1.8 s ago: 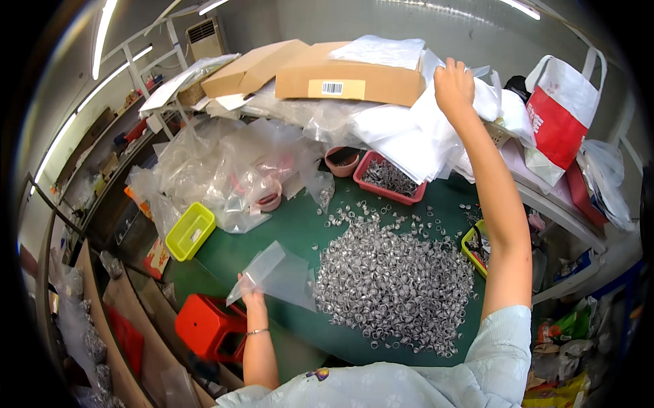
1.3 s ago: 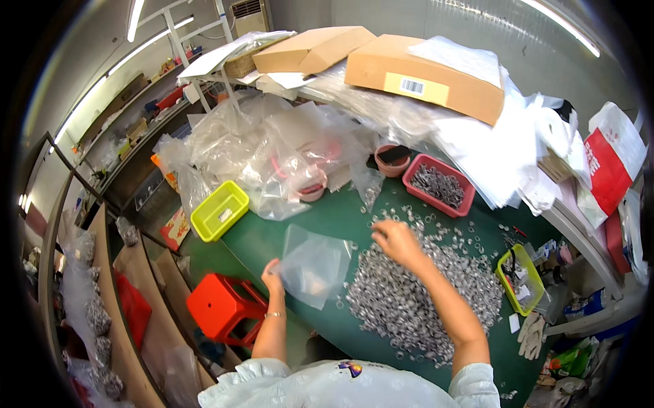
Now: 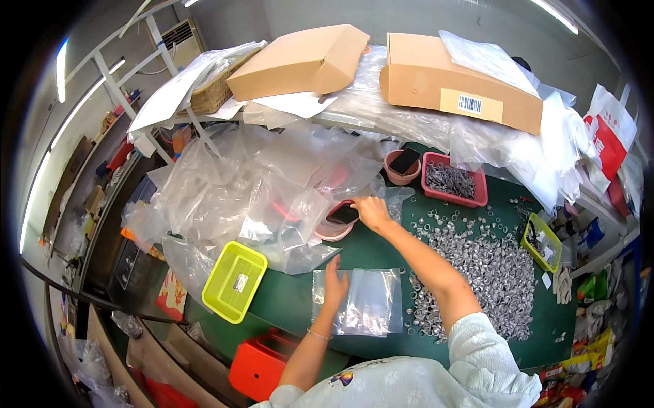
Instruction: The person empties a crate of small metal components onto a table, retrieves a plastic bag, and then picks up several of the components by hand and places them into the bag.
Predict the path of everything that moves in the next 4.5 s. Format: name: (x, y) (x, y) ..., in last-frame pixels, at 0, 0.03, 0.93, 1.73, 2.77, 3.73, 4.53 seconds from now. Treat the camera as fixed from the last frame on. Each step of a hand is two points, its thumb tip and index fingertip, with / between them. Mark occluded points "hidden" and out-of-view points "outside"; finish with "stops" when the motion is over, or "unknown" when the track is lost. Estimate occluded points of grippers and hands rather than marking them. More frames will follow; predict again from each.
smartphone in red case: (342, 213) (344, 212) (395, 288) (383, 313) (372, 286) hidden (358, 232)
left hand: (345, 274)/(338, 256) (346, 272)/(338, 254) (367, 285)/(402, 263) (346, 300)/(396, 279) (347, 309)/(359, 305) (326, 224)/(324, 222) (394, 324)/(407, 317)
right hand: (353, 207)/(357, 205) (355, 205)/(359, 203) (426, 313)/(415, 304) (386, 368)/(384, 351) (397, 285)/(374, 290) (330, 232)/(332, 217) (383, 315)/(387, 303)

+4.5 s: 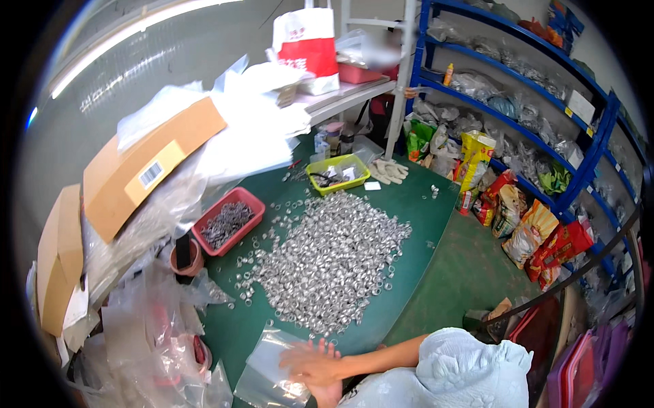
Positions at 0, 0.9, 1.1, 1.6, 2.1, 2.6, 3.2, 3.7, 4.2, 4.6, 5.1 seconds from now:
left hand: (307, 364)/(309, 347) (409, 279)/(417, 273) (428, 281)/(438, 276) (453, 262)/(457, 259) (493, 235)/(496, 236) (491, 221)/(489, 217) (474, 227)/(469, 226) (370, 382)/(358, 392) outside outside outside
right hand: (291, 371)/(282, 361) (420, 290)/(411, 281) (432, 267)/(430, 265) (441, 262)/(434, 263) (471, 230)/(462, 232) (488, 220)/(480, 218) (446, 233)/(444, 233) (383, 329)/(376, 328) (341, 359)/(327, 353) (345, 357)/(329, 348) (346, 361)/(328, 355)

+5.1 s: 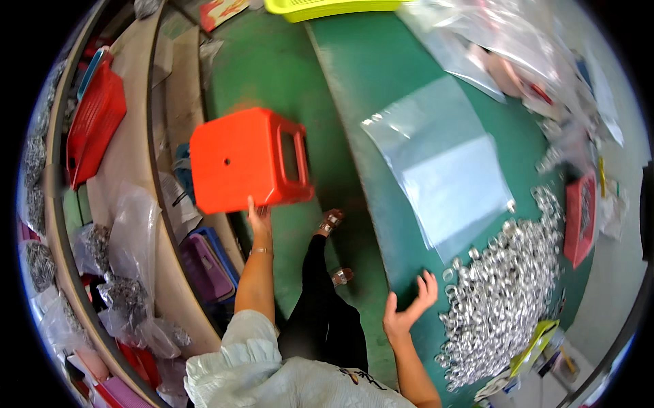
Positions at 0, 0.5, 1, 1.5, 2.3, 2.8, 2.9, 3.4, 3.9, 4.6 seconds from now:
large clear plastic bag: (436, 163) (436, 163) (436, 163) (436, 163) (453, 163) (456, 149) (457, 141) stops
small clear plastic bag: (457, 191) (457, 191) (457, 191) (462, 177) (466, 118) (469, 126) (470, 118) (474, 131) stops
red plastic stool: (248, 160) (282, 261) (408, 312) stops
left hand: (248, 199)/(254, 196) (295, 284)/(301, 285) (408, 200)/(415, 157) (419, 174)/(425, 165) (442, 149)/(453, 134) (449, 176)/(466, 162) (454, 160)/(469, 147) (431, 279)/(458, 281) (422, 268)/(443, 267) (440, 271)/(457, 270)
right hand: (395, 293)/(421, 277) (398, 292)/(422, 279) (394, 294)/(417, 283) (414, 295)/(426, 290) (443, 275)/(473, 278) (417, 273)/(442, 270) (415, 272)/(436, 268) (453, 294)/(478, 294) (426, 311)/(437, 310) (482, 291)/(485, 295)

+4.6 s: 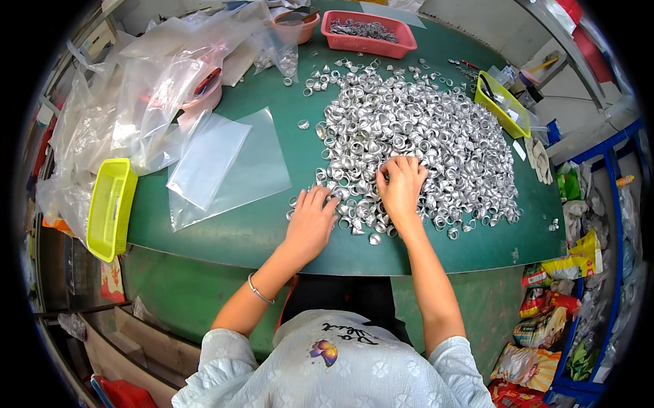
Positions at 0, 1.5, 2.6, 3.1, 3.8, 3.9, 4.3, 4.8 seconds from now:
handful of silver metal rings: hidden (340, 226) (335, 267) (332, 267) (321, 276) hidden hidden hidden
left hand: (333, 219)/(337, 201) (332, 228)/(345, 226) (339, 253)/(350, 246) (331, 252)/(344, 245) (323, 254)/(334, 255) (317, 249)/(324, 246) (279, 228)/(282, 218) (352, 241)/(352, 227)
right hand: (380, 174)/(385, 171) (365, 195)/(367, 190) (360, 193)/(362, 191) (349, 261)/(349, 254) (390, 242)/(390, 226) (391, 243)/(390, 227) (410, 249)/(405, 233) (444, 227)/(447, 219)

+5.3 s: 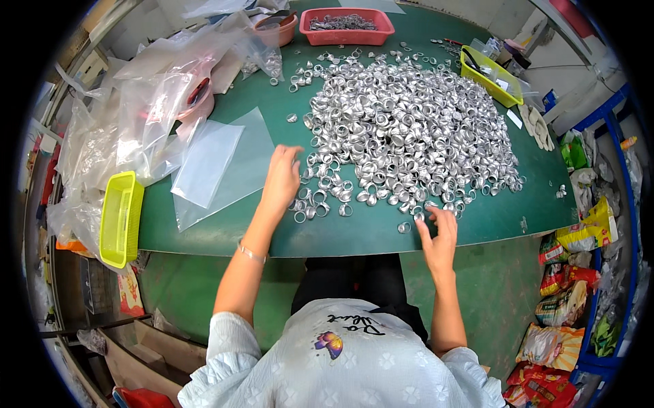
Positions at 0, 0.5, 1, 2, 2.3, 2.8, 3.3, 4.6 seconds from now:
handful of silver metal rings: hidden hidden (361, 264) (379, 263) (376, 263) (373, 258) (369, 262) (366, 249)
left hand: (296, 166)/(300, 152) (352, 226)/(356, 202) (372, 264)/(379, 251) (389, 245)/(396, 237) (386, 246)/(392, 244) (379, 232)/(389, 230) (371, 245)/(389, 235) (360, 228)/(376, 225)
right hand: (422, 222)/(429, 212) (426, 229)/(418, 228) (406, 231)/(413, 226) (401, 243)/(402, 239) (433, 213)/(442, 203) (400, 235)/(401, 231) (401, 215)/(406, 205) (384, 196)/(386, 186)

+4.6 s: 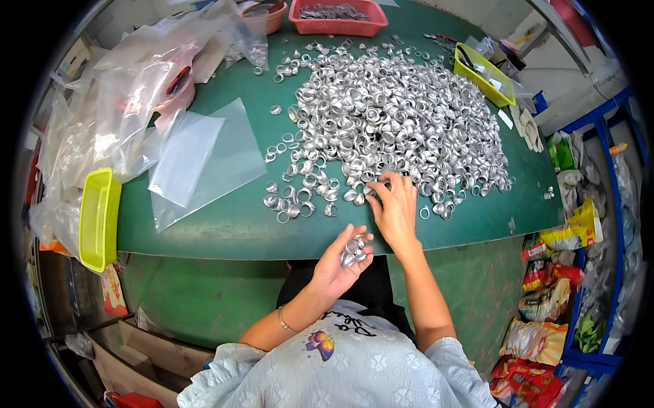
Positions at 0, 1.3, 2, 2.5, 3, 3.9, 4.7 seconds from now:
handful of silver metal rings: (354, 251) (342, 253) (328, 252) (338, 274) (334, 279) (344, 268) (335, 254)
left hand: (347, 230)/(364, 226) (334, 234)/(357, 225) (321, 235)/(341, 216) (364, 279)/(364, 257) (360, 285)/(362, 270) (345, 250)/(355, 249) (349, 254)/(350, 234)
right hand: (373, 196)/(375, 185) (384, 222)/(375, 217) (364, 263)/(362, 253) (370, 264)/(358, 257) (369, 273)/(361, 260) (374, 218)/(380, 204) (372, 218)/(369, 218)

